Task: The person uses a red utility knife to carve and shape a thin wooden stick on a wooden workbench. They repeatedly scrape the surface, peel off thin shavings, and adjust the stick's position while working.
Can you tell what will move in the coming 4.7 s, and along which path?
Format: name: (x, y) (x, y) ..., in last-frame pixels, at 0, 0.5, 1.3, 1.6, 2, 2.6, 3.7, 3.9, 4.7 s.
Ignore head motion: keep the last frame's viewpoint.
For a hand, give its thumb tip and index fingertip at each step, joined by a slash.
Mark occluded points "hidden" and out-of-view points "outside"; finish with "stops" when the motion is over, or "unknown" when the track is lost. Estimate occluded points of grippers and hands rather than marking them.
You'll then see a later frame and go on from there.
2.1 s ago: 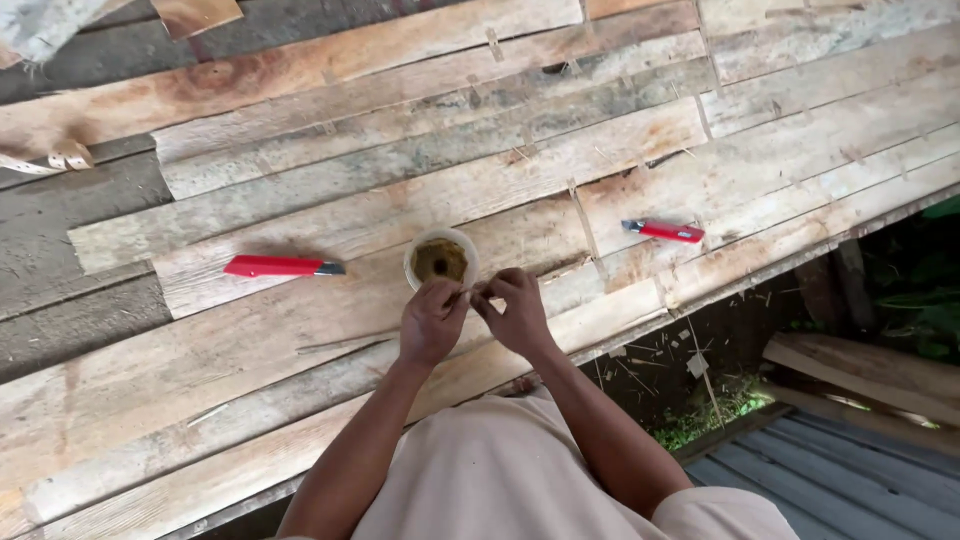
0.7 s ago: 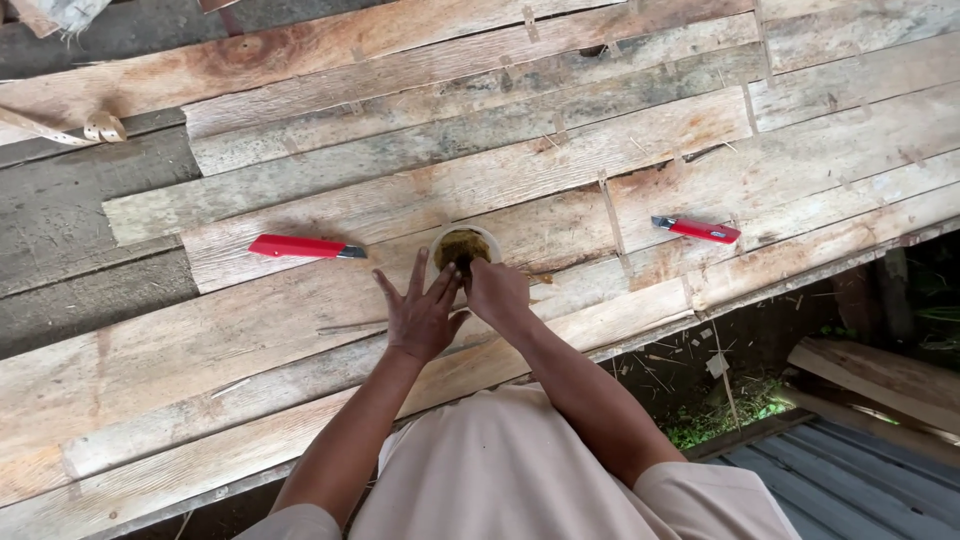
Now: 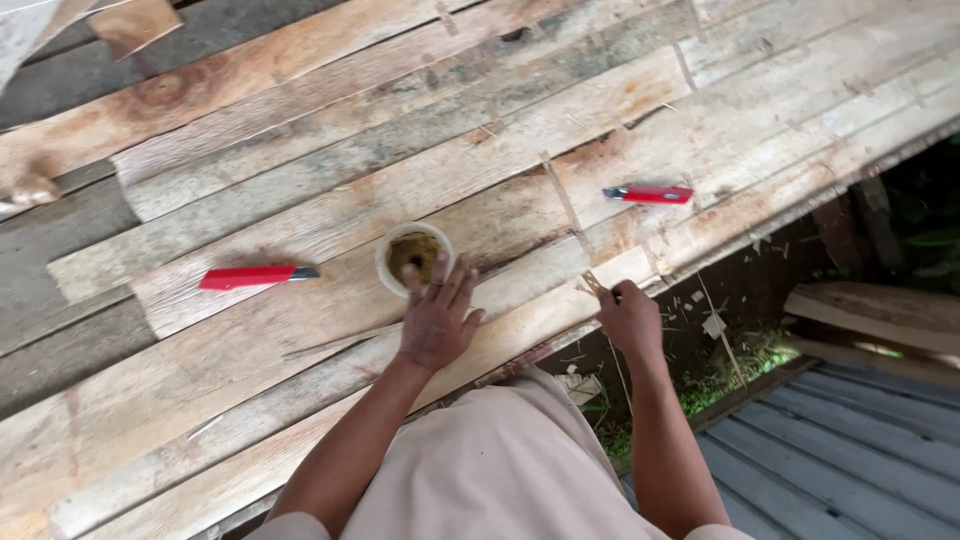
strip of brown paper tape: (594, 283) (584, 249) (620, 295) (622, 292) (624, 300) (623, 288) (580, 246) (623, 298) (625, 300)
left hand: (485, 311)/(477, 272) (565, 304)/(551, 260) (554, 305)/(549, 259) (549, 275)/(555, 241) (552, 271)/(557, 230) stops
right hand: (600, 293)/(609, 299) (577, 256)/(577, 267) (562, 245)/(565, 260) (558, 244)/(562, 259) (562, 248)/(561, 257) (562, 249)/(563, 261) (571, 249)/(578, 262) (563, 246)/(572, 254) (564, 246)/(574, 253)

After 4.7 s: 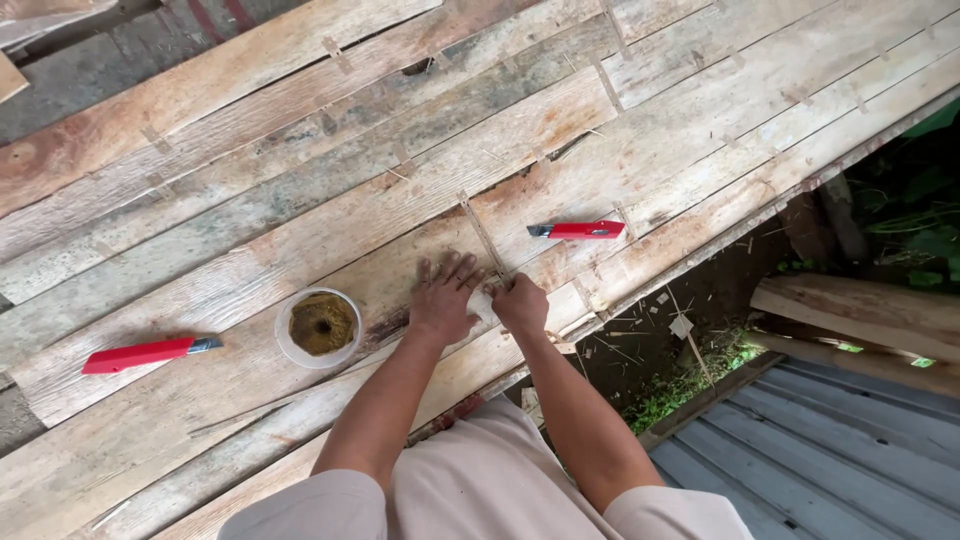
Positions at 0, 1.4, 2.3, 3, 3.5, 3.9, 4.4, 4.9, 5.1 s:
strip of brown paper tape: (558, 343) (501, 286) (526, 313) (544, 245) (536, 241) (538, 241) (538, 248) (497, 272) (504, 280)
left hand: (478, 316)/(479, 269) (479, 327)/(484, 284) (484, 331)/(486, 283) (486, 330)/(489, 284) (485, 332)/(489, 284) (484, 332)/(487, 285) (480, 327)/(484, 285) (474, 329)/(478, 286) (449, 330)/(445, 300)
right hand: (492, 290)/(506, 293) (503, 285)/(509, 301) (512, 286)/(513, 286) (507, 277)/(506, 282) (513, 272)/(516, 279) (504, 275)/(509, 279) (497, 279)/(503, 278) (501, 276)/(505, 275) (509, 281)/(510, 280)

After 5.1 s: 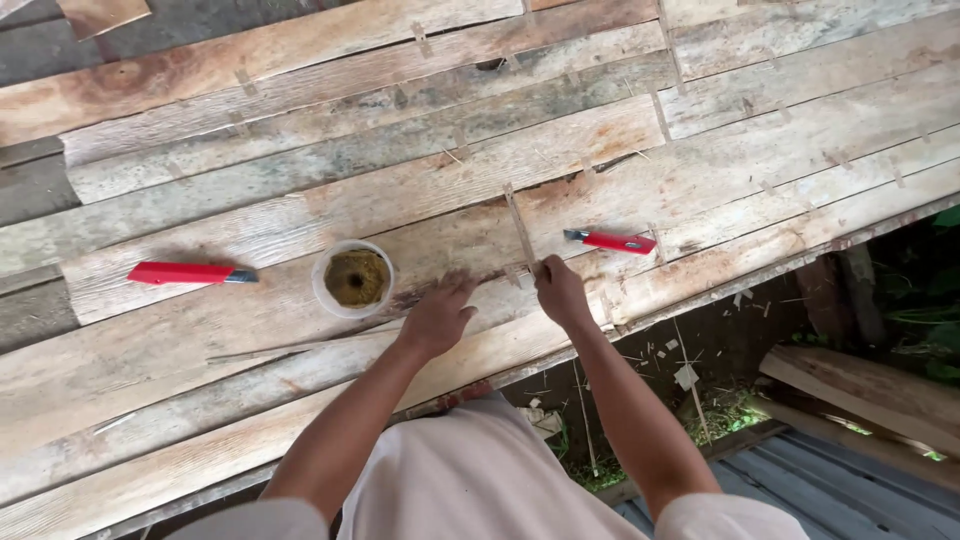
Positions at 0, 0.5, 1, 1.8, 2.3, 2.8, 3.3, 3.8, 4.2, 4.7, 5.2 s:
strip of brown paper tape: (534, 272) (427, 363) (373, 329) (341, 294) (334, 292) (365, 327) (491, 310) (474, 301) (468, 301) (459, 305) (459, 312)
left hand: (476, 304)/(476, 277) (423, 361)/(423, 360) (353, 307)/(354, 301) (325, 271)/(312, 250) (338, 274)/(329, 256) (341, 273)/(327, 253) (457, 335)/(454, 295) (450, 326)/(450, 288) (451, 325)/(454, 292) (449, 323)/(449, 286) (448, 323)/(459, 293)
right hand: (538, 273)/(539, 273) (424, 379)/(422, 341) (383, 343)/(386, 351) (339, 298)/(337, 316) (335, 301)/(330, 315) (373, 338)/(376, 352) (494, 322)/(487, 330) (478, 308)/(473, 319) (475, 309)/(472, 321) (464, 311)/(464, 322) (465, 309)/(468, 321)

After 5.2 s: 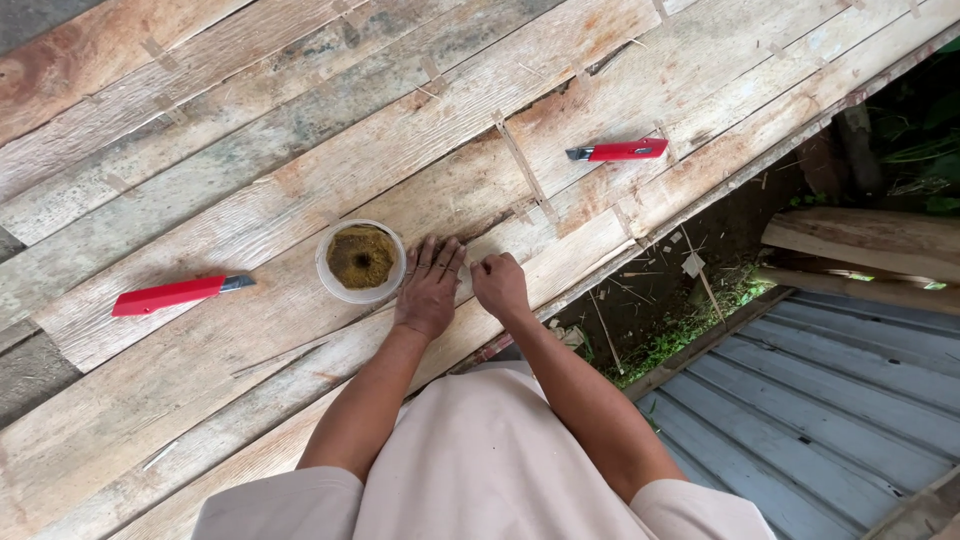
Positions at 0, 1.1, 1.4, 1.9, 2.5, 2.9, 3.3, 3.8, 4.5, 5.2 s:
strip of brown paper tape: (470, 267) (508, 237) (495, 253) (497, 242) (505, 259) (433, 297) (392, 320) (370, 310) (381, 310) (372, 309)
thin wooden stick: (322, 341) (322, 341) (322, 341) (322, 341) (322, 341) (367, 301) (355, 312) (336, 322) (343, 318) (346, 315)
left hand: (460, 280)/(465, 247) (462, 290)/(474, 261) (463, 282)/(456, 238) (464, 288)/(448, 235) (438, 315)/(440, 299) (314, 357)/(304, 351) (298, 391)/(293, 388) (255, 414)/(234, 405) (267, 406)/(246, 394) (314, 400)/(279, 377)
right hand: (475, 262)/(480, 274) (507, 246)/(512, 245) (468, 257)/(498, 250) (469, 260)/(499, 247) (491, 260)/(504, 254) (428, 314)/(434, 289) (387, 331)/(392, 319) (364, 321)/(371, 314) (374, 319)/(383, 313) (369, 318)/(378, 317)

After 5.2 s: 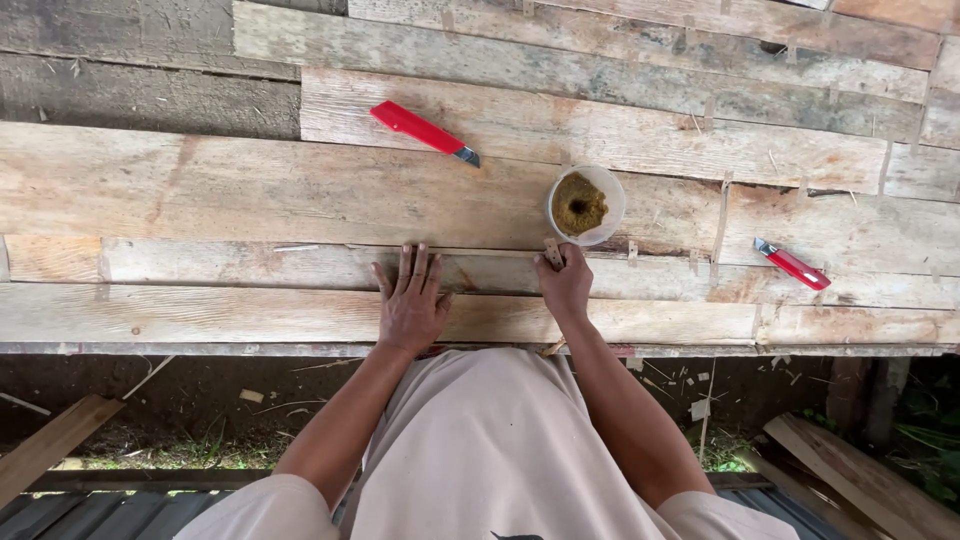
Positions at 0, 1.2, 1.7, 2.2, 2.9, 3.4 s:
strip of brown paper tape: (552, 252) (574, 259) (560, 260) stops
left hand: (453, 292)/(440, 254) (405, 265)/(400, 244) (404, 270)/(401, 256) (385, 264)/(377, 251) (379, 268)/(372, 255) (383, 266)/(381, 256)

